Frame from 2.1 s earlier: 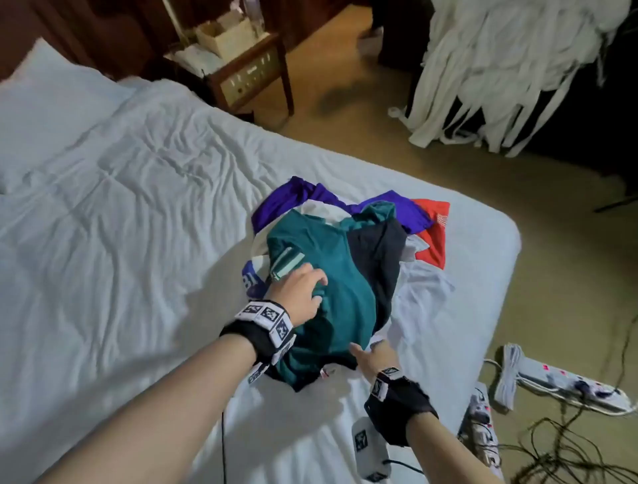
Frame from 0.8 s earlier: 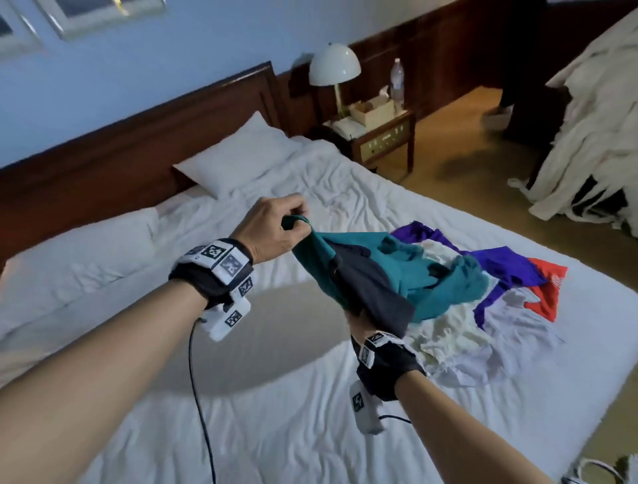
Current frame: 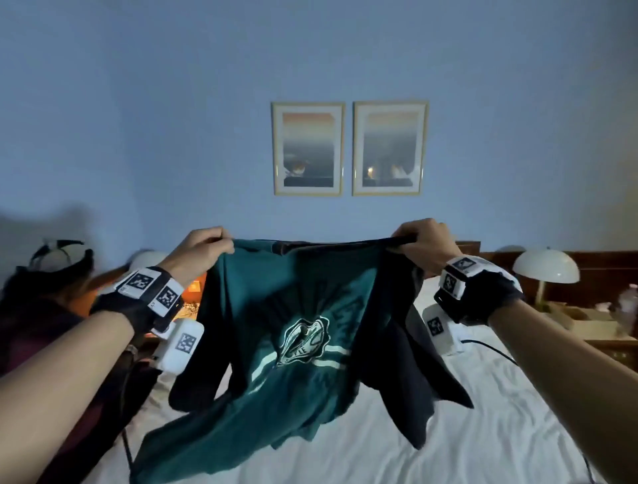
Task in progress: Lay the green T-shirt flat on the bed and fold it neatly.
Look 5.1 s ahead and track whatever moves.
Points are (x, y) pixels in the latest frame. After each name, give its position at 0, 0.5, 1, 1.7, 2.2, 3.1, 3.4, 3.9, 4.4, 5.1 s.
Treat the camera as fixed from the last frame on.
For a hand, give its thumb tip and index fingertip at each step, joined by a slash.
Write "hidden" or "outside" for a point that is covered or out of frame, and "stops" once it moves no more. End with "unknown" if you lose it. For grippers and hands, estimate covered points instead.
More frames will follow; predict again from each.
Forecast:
green T-shirt with black sleeves: (299, 344) (327, 358) (355, 365) (338, 362) (341, 355) (345, 364) (339, 377) (335, 371) (336, 372) (343, 364)
left hand: (235, 250)/(230, 254) (248, 293)/(264, 283) (283, 314)/(297, 301) (258, 236)/(261, 239) (240, 223)/(242, 235) (260, 239)/(256, 247) (247, 249)/(248, 253) (245, 237)/(242, 238) (244, 235)/(244, 238) (243, 223)/(244, 226)
right hand: (391, 250)/(389, 244) (390, 226)/(383, 224) (412, 213)/(404, 217) (428, 231)/(410, 234) (415, 238)/(419, 238) (422, 214)/(431, 229) (441, 245)/(437, 246) (434, 232)/(436, 244) (431, 226)/(430, 235) (447, 217)/(448, 228)

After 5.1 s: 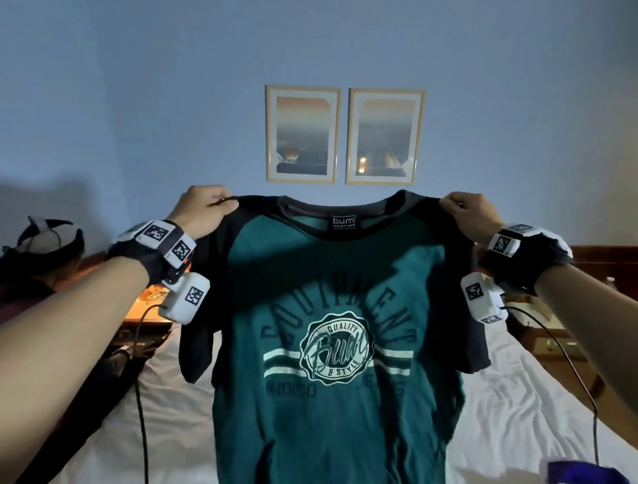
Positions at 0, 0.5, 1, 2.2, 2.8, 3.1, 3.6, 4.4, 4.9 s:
green T-shirt with black sleeves: (334, 344) (331, 407) (203, 389) outside outside outside outside outside outside
left hand: (236, 202)/(238, 205) (226, 310)/(225, 310) (183, 267)/(189, 270) outside outside outside outside outside outside
right hand: (441, 202)/(441, 213) (408, 283)/(410, 287) (303, 295)/(308, 297) outside outside outside outside outside outside

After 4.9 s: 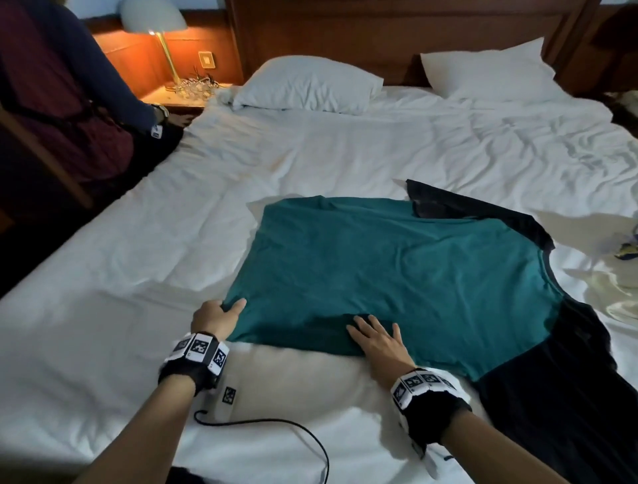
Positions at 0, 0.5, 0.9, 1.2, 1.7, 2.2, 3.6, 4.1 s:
green T-shirt with black sleeves: (399, 284) (394, 286) (399, 291) (386, 288) (396, 293) (392, 293) (391, 291) (392, 296)
left hand: (244, 298)/(232, 318) (229, 319)/(220, 339) (239, 323)/(220, 322) (461, 360)/(446, 394) (525, 397)/(504, 395) (512, 423)/(496, 431) (513, 375)/(487, 339) (512, 400)/(489, 422)
right hand: (377, 350)/(347, 320) (393, 371)/(349, 336) (388, 374)/(375, 334) (562, 372)/(607, 369) (612, 415)/(612, 429) outside (571, 335)/(587, 315) (633, 418)/outside

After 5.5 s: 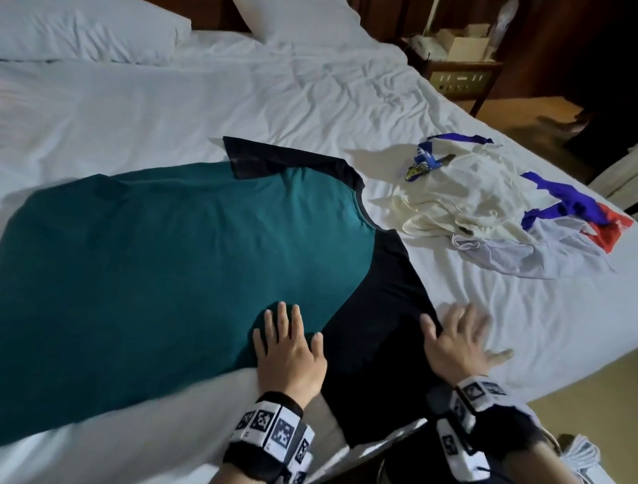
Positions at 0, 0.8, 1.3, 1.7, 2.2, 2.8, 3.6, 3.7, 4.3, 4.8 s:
green T-shirt with black sleeves: (189, 279) (189, 279) (230, 262) (236, 247) (210, 255) (190, 249) (182, 253) (183, 255) (206, 255) (206, 255)
left hand: (316, 328)/(295, 305) (281, 215)/(271, 201) (206, 169)/(205, 161) (207, 155)/(204, 158) (81, 185)/(61, 191) (57, 169)/(44, 174) (33, 171)/(35, 171) (28, 172)/(23, 169) (47, 198)/(33, 180) outside
right hand: (425, 314)/(452, 302) (290, 217)/(287, 204) (290, 176)/(281, 155) (312, 120)/(317, 129) (183, 173)/(178, 163) (135, 170)/(141, 172) (125, 168)/(117, 162) (121, 174)/(117, 151) (143, 240)/(152, 223) (112, 305)/(146, 297)

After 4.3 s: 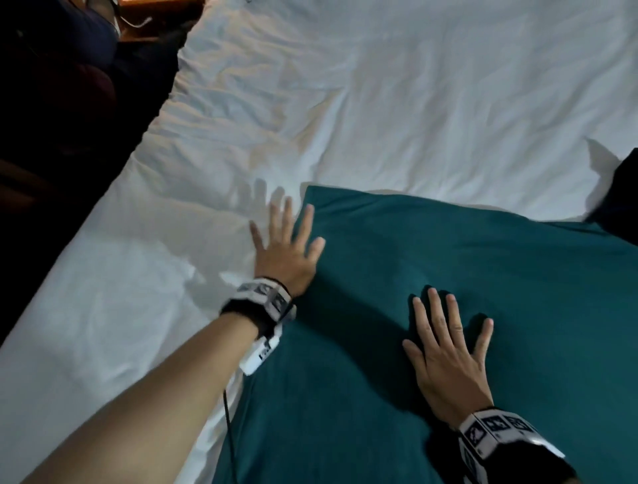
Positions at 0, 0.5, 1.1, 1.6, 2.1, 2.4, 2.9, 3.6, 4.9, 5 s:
green T-shirt with black sleeves: (459, 359) (459, 359) (487, 402) (489, 398) (483, 380) (483, 380) (483, 380) (505, 371) (448, 345) (445, 346)
left hand: (318, 241)/(308, 210) (265, 324)/(252, 295) (235, 464)/outside outside (299, 392)/(281, 353) (470, 356)/(446, 306) (554, 301)/(519, 262) (611, 252)/(609, 225) (325, 188)/(323, 191) (322, 183)/(319, 186)
right hand: (408, 343)/(416, 305) (372, 465)/(393, 424) outside outside (411, 452)/(411, 392) (485, 384)/(477, 335) outside outside (476, 208)/(478, 216) (477, 207)/(474, 210)

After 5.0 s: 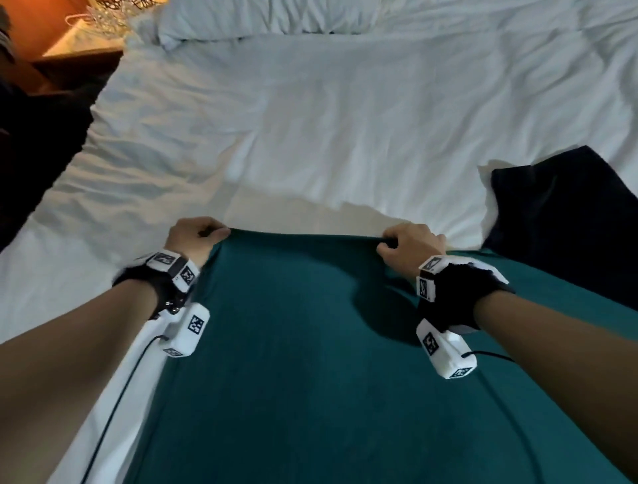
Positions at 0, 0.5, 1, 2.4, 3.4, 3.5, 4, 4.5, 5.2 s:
green T-shirt with black sleeves: (389, 384) (406, 399) (406, 399) (415, 430) (402, 439) (399, 435) (412, 439) (411, 438) (387, 435)
left hand: (226, 230)/(225, 233) (285, 282)/(280, 250) (477, 299)/(452, 257) (439, 287)/(437, 279) outside outside (619, 415)/(585, 414) (494, 367)/(484, 350) (177, 345)/(191, 320)
right hand: (382, 241)/(382, 243) (365, 308)/(370, 268) (542, 288)/(552, 254) outside outside outside outside outside (446, 384)/(422, 353)

